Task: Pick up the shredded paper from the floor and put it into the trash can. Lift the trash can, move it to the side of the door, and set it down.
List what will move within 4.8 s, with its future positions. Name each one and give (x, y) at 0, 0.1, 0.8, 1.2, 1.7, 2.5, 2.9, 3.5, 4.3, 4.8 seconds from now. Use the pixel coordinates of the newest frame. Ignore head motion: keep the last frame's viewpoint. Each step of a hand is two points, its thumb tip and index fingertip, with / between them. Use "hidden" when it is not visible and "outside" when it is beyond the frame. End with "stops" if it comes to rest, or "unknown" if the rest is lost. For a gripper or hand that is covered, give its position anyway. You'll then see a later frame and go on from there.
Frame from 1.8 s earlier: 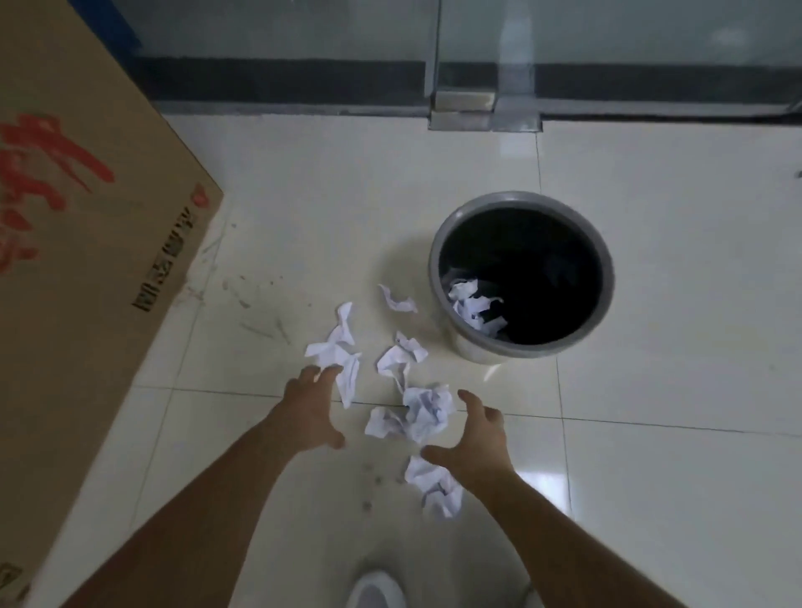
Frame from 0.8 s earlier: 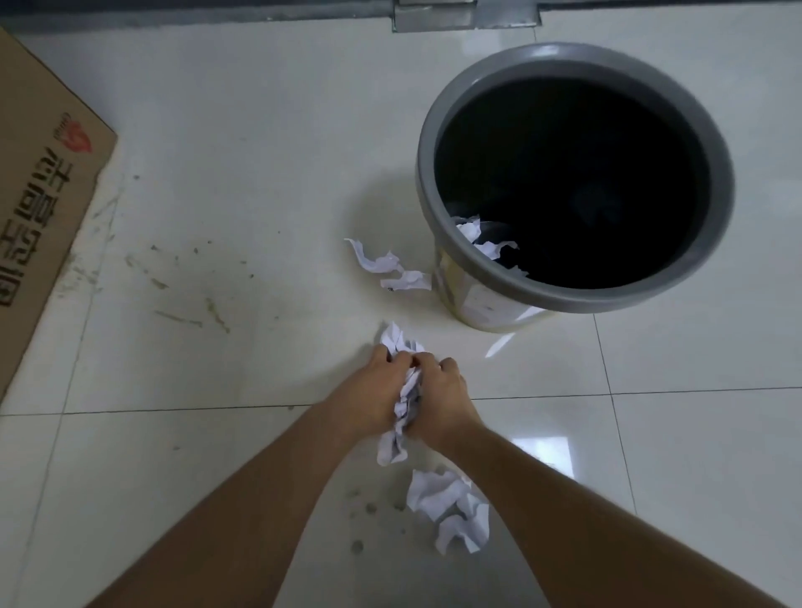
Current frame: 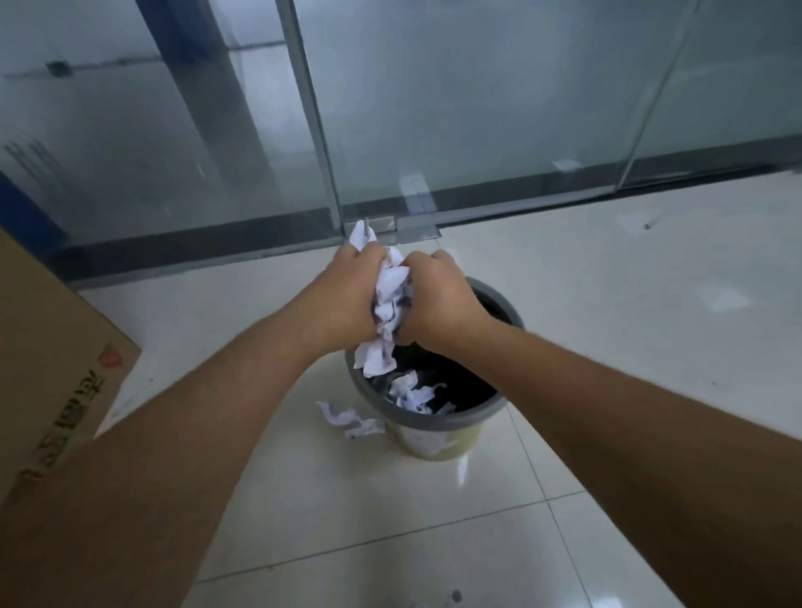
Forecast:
yellow trash can with gray rim: (436, 376) (436, 376) (436, 376) (436, 376) (436, 376) (436, 376) (436, 376) (436, 376) (439, 361) (389, 230)
bunch of white shredded paper: (383, 301) (418, 300) (422, 392) hidden hidden hidden hidden hidden hidden hidden
crumpled white paper piece: outside outside outside outside outside (350, 488) (340, 303) (452, 281) hidden hidden
small white paper scraps: (351, 420) (351, 420) (351, 420) (351, 420) (343, 422) (337, 453) (312, 262) (424, 305) hidden hidden
left hand: (384, 322)/(382, 281) (422, 314)/(422, 281) (407, 363)/(408, 289) (326, 400)/(308, 368) (387, 458)/(382, 418) (333, 460)/(324, 480) (312, 271)/(318, 281) (443, 317)/(428, 278) (370, 347)/(364, 336) (252, 224)/(252, 215)
right hand: (386, 324)/(398, 279) (428, 321)/(437, 285) (437, 346)/(442, 291) (358, 579)/(365, 519) outside/(396, 579) (357, 505)/(359, 495) (348, 323)/(352, 317) (451, 314)/(466, 290) (521, 364)/(526, 341) (549, 219)/(533, 193)

